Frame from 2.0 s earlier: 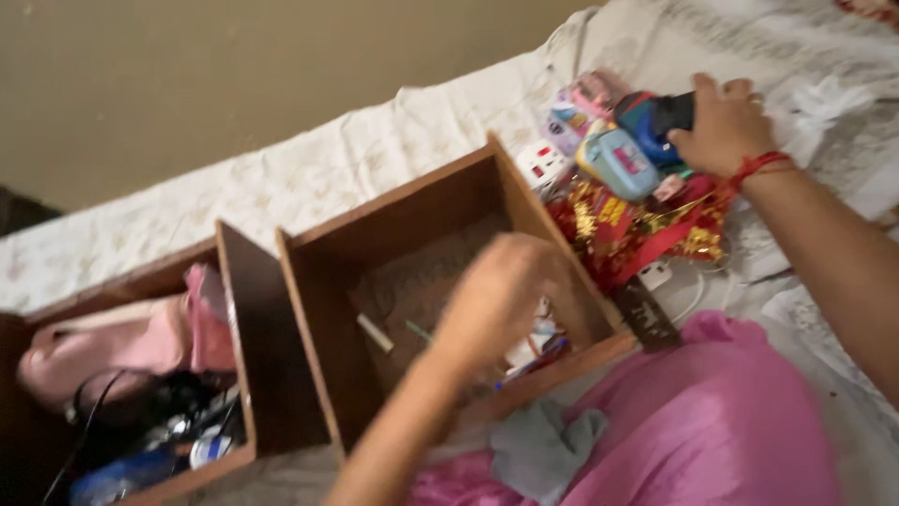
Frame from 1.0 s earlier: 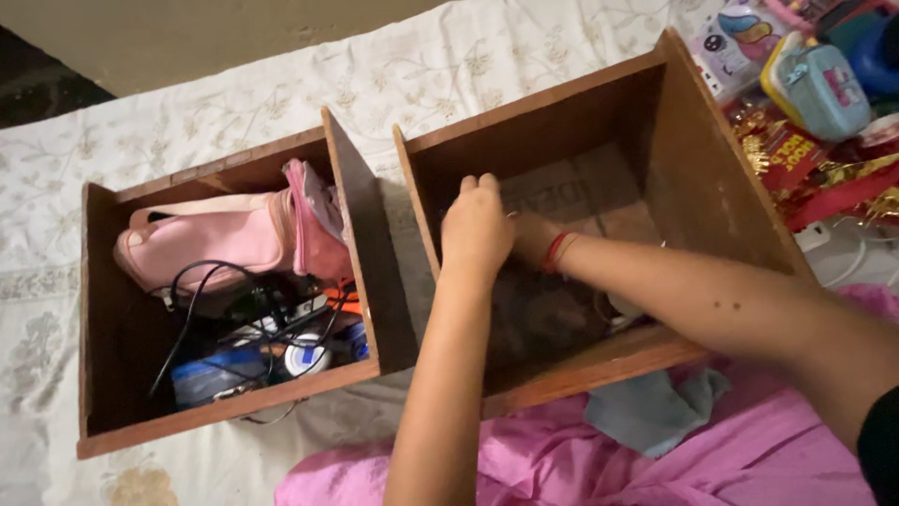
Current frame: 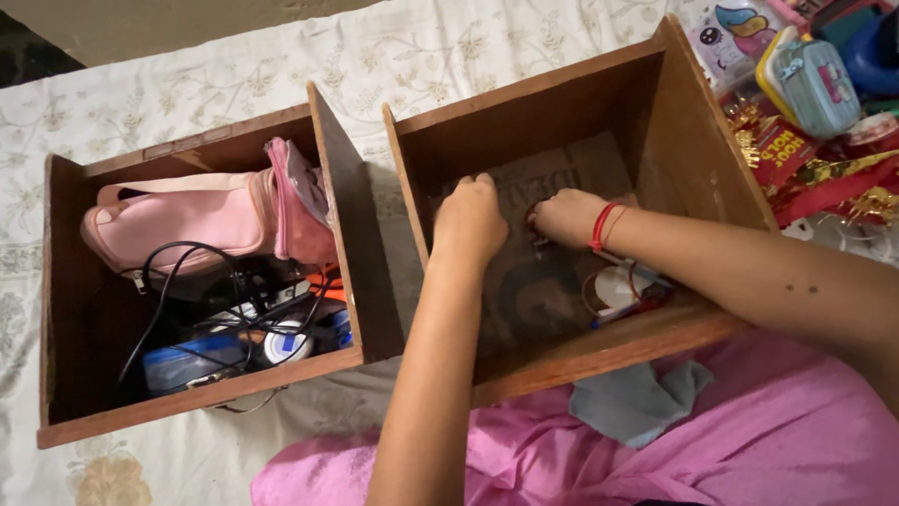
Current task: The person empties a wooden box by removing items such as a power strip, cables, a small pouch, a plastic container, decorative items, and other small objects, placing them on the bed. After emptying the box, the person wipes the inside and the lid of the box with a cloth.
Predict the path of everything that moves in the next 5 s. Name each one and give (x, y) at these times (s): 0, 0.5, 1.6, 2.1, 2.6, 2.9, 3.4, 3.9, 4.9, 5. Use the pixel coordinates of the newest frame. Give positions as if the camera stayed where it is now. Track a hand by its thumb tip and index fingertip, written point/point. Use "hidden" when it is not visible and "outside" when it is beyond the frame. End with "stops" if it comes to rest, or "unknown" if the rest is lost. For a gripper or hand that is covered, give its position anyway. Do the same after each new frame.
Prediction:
bunch of pens and small items: (539, 222) (571, 219) (580, 218) (571, 213) (552, 184) outside (839, 53) (886, 92) stops
left hand: (487, 215)/(483, 193) (480, 216)/(477, 200) (488, 240)/(482, 223) (491, 239)/(483, 221) (487, 227)/(481, 214) (539, 198)/(529, 179) (838, 200)/(856, 166) (593, 193)/(595, 171) (532, 230)/(528, 208) (528, 224)/(526, 207)
right hand: (547, 230)/(546, 229) (572, 235)/(586, 220) (560, 218)/(564, 222) (552, 219)/(557, 223) (548, 199)/(556, 190) (817, 23)/(800, 25) (844, 52)/(860, 42) (784, 74)/(790, 44) (587, 258)/(591, 250) (593, 275)/(592, 255)

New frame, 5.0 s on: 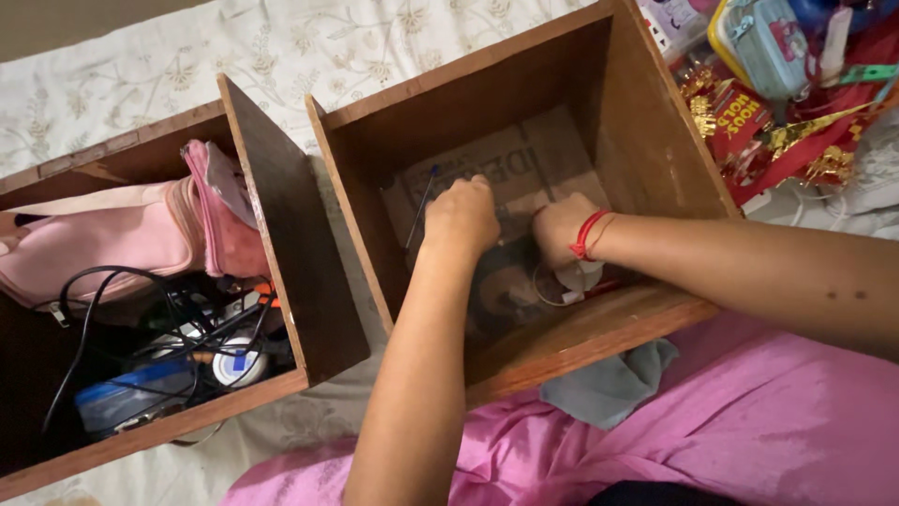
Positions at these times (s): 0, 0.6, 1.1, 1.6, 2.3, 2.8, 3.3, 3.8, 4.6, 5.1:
white ribbon roll: (579, 275) hidden hidden hidden (540, 185) (525, 172) (474, 165) (476, 299) (551, 162) (829, 80)
blue ballpoint pen: (423, 205) (423, 205) (423, 205) (423, 205) (423, 205) (423, 205) (423, 205) (423, 205) outside outside
golden bangle: (559, 282) (563, 246) (566, 211) (548, 242) (551, 244) (554, 246) (518, 227) (483, 208) (702, 53) (822, 34)
red bangle: hidden (532, 210) hidden hidden hidden (494, 151) (454, 136) (480, 130) (544, 118) (662, 58)
left hand: (479, 211)/(477, 192) (481, 212)/(475, 191) (457, 194)/(446, 175) (461, 213)/(457, 211) (528, 148)/(479, 151) (512, 162)/(501, 169) (451, 145)/(445, 153) (472, 256)/(474, 254) (529, 117)/(529, 123) (796, 41)/(786, 50)
right hand: (552, 257)/(550, 236) (539, 220)/(540, 220) (545, 166)/(543, 152) (547, 214)/(549, 215) (493, 133)/(512, 169) (521, 105)/(505, 147) (540, 204)/(543, 205) (489, 191)/(457, 182) (714, 10)/(708, 3) (849, 4)/(854, 28)

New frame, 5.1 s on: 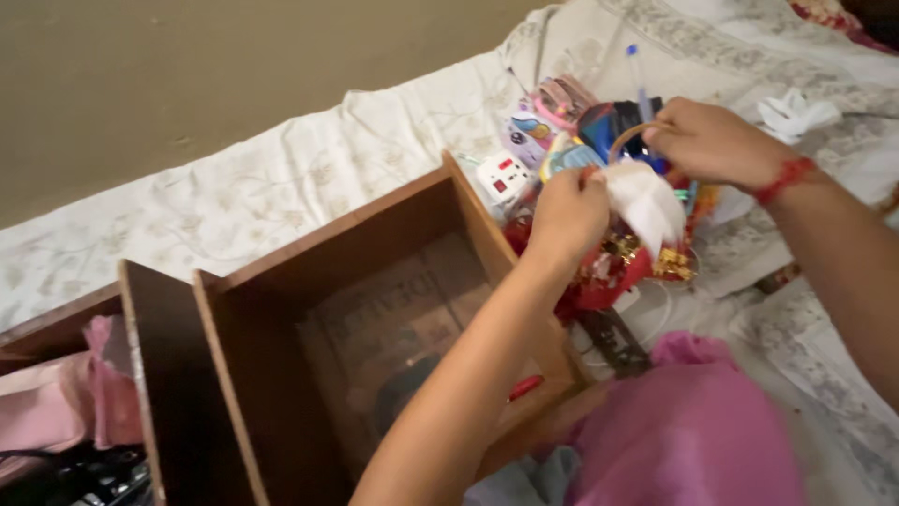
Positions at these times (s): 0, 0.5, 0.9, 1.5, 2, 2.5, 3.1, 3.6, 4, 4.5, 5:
wooden drawer with cardboard lining: (393, 344) (393, 344) (393, 344) (414, 330) (451, 409) (413, 412) (448, 421) (430, 391) (437, 405) (416, 386) (418, 398)
light blue cloth: (527, 481) (527, 481) (510, 488) (553, 501) (614, 309) (586, 386) (636, 445) (599, 427) (591, 429) (605, 458) (573, 431)
white ribbon roll: (639, 197) (610, 146) (582, 229) stops
red marker with white cap: (523, 388) (523, 388) (523, 388) (523, 388) (523, 388) (523, 388) (523, 388) (463, 283) (482, 209) hidden hidden
golden bangle: (641, 152) (635, 160) (630, 167) stops
red bangle: (483, 195) (571, 143) hidden hidden hidden hidden hidden (523, 204) hidden hidden hidden
left hand: (599, 170)/(600, 174) (581, 162)/(533, 143) (516, 367)/(508, 341) outside/(392, 499) (394, 473)/(303, 427) outside (431, 397)/(424, 398) (468, 289)/(455, 287) (483, 194)/(474, 236) (589, 173)/(560, 176) (587, 227)/(580, 215)

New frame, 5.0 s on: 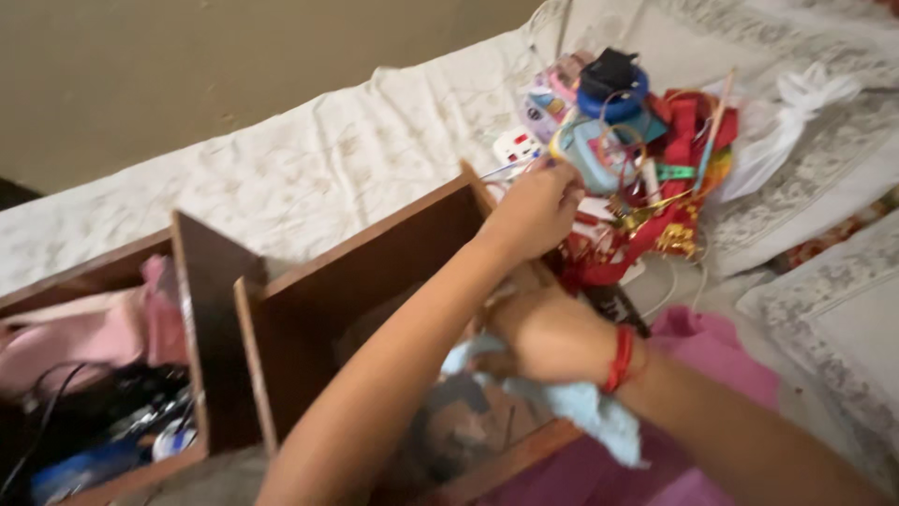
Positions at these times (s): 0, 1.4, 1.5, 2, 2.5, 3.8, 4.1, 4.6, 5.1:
wooden drawer with cardboard lining: (414, 351) (347, 329) (345, 314) (367, 278) (354, 274) (378, 271) (375, 274) stops
light blue cloth: (562, 396) (436, 206) (426, 199) (228, 323) (366, 208) (285, 291) (452, 163) (214, 342) (425, 180)
left hand: (572, 201)/(568, 191) (100, 278)/(146, 285) (90, 272)/(150, 274) (75, 263)/(147, 255) (86, 256)/(152, 256) (84, 255)/(156, 245) (91, 255)/(156, 260) (80, 265)/(152, 243) (84, 263)/(152, 257)
right hand: (474, 369)/(477, 331) (386, 113)/(400, 112) (369, 94)/(382, 95) (114, 249)/(137, 239) (308, 114)/(317, 115) (176, 214)/(198, 207) (378, 67)/(400, 72) (70, 278)/(105, 265) (339, 81)/(365, 86)

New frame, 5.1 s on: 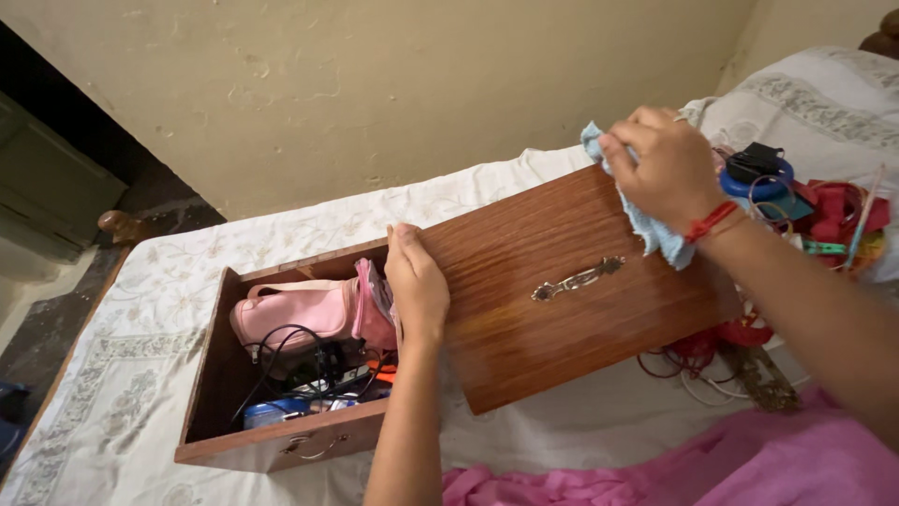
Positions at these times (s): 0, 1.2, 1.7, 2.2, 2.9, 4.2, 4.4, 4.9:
light blue cloth: (639, 208) (568, 249) (559, 247) (578, 243) (642, 213) (626, 222) (517, 286) (595, 246)
right hand: (598, 135)/(606, 142) (535, 177)/(540, 176) (518, 187)/(525, 184) (536, 175)/(541, 172) (593, 146)/(601, 146) (585, 149)/(595, 147) (458, 212)/(467, 207) (551, 179)/(558, 172)

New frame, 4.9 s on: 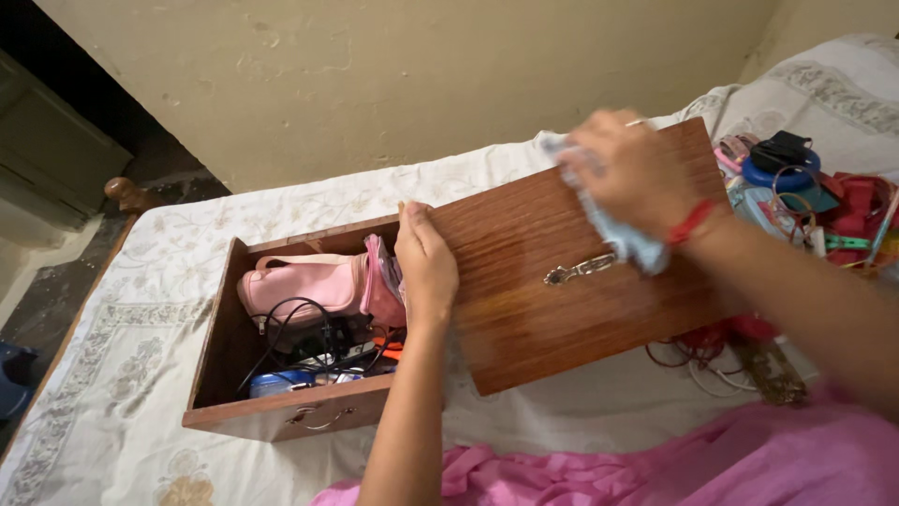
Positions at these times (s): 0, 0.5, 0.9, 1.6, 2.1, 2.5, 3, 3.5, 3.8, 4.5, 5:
wooden drawer with cardboard lining: (590, 259) (587, 256) (592, 257) (586, 250) (585, 247) (588, 246) (590, 241) (585, 245) stops
light blue cloth: (607, 222) (602, 230) (514, 265) (566, 239) (559, 237) (649, 186) (490, 253) (669, 177) (614, 207) (583, 214) (629, 207)
left hand: (412, 204)/(433, 215) (412, 205)/(431, 214) (406, 209)/(430, 212) (405, 202)/(429, 203) (405, 200)/(436, 200) (426, 200)/(424, 199) (411, 200)/(424, 194) (422, 200)/(414, 191) (421, 199)/(410, 191) stops
right hand: (567, 154)/(573, 148) (564, 157)/(572, 153) (454, 199)/(462, 194) (525, 165)/(532, 166) (510, 174)/(516, 170) (612, 113)/(622, 113) (431, 193)/(438, 185) (628, 110)/(636, 110) (574, 133)/(582, 131) (538, 158)/(540, 148) (586, 136)/(591, 129)

